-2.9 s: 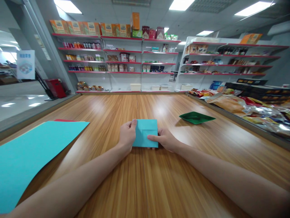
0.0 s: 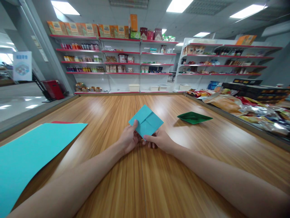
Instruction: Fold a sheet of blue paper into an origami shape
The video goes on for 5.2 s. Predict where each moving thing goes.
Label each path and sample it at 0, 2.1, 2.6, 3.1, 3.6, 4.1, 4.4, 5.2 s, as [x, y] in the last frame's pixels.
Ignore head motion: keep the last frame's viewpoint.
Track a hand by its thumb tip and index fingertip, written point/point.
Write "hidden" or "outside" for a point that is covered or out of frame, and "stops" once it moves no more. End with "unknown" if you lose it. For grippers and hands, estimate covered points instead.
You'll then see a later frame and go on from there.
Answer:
folded blue origami paper: [146, 121] [144, 126] [146, 125] [144, 125] [145, 125] stops
left hand: [139, 120]/[142, 125] [152, 145]/[140, 114] [147, 140]/[142, 115] unknown
right hand: [143, 136]/[145, 140] [147, 135]/[146, 134] [149, 132]/[144, 129] [148, 133]/[144, 129] [152, 132]/[149, 125] [152, 133]/[151, 115] [152, 132]/[149, 119] [153, 133]/[147, 131]

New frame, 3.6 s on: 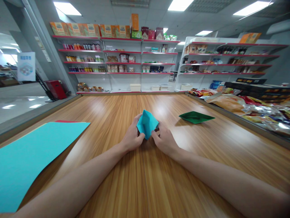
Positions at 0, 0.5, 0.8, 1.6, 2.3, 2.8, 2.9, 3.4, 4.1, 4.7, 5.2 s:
folded blue origami paper: [147, 124] [148, 125] [149, 125] [147, 126] [147, 125] [149, 124] [148, 125] [148, 125] [142, 121] [145, 119] [143, 122]
left hand: [143, 133]/[145, 116] [143, 133]/[147, 118] [144, 131]/[147, 118] [141, 127]/[146, 117] [146, 130]/[148, 119] [150, 133]/[152, 128] [150, 134]/[152, 129] [149, 134]/[150, 134] [140, 123]/[140, 125] [142, 122]/[145, 123] [145, 125]/[144, 121]
right hand: [154, 131]/[151, 124] [154, 132]/[153, 114] [154, 131]/[151, 118] [155, 132]/[149, 130] [153, 130]/[149, 128] [150, 132]/[148, 133] [150, 132]/[148, 133] [150, 132]/[149, 133] [153, 131]/[150, 120] [149, 128]/[148, 134] [152, 125]/[151, 133]

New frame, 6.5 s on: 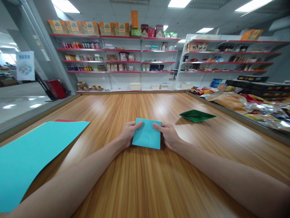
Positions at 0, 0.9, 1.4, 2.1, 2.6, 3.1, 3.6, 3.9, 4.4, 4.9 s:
folded blue origami paper: [147, 133] [147, 135] [149, 138] [149, 128] [148, 126] [149, 120] [145, 126] [147, 128] [145, 131] [143, 131]
left hand: [144, 122]/[147, 125] [142, 119]/[144, 124] [142, 122]/[143, 130] [146, 126]/[147, 126] [145, 124]/[145, 124] [143, 120]/[145, 127] [139, 117]/[142, 121] [142, 120]/[145, 124] [145, 123]/[145, 121] [144, 123]/[144, 124]
right hand: [154, 124]/[151, 126] [152, 125]/[151, 127] [153, 123]/[152, 128] [154, 123]/[153, 125] [153, 124]/[151, 126] [156, 123]/[158, 128] [154, 124]/[153, 128] [153, 125]/[156, 113] [151, 129]/[153, 113] [150, 131]/[152, 114]

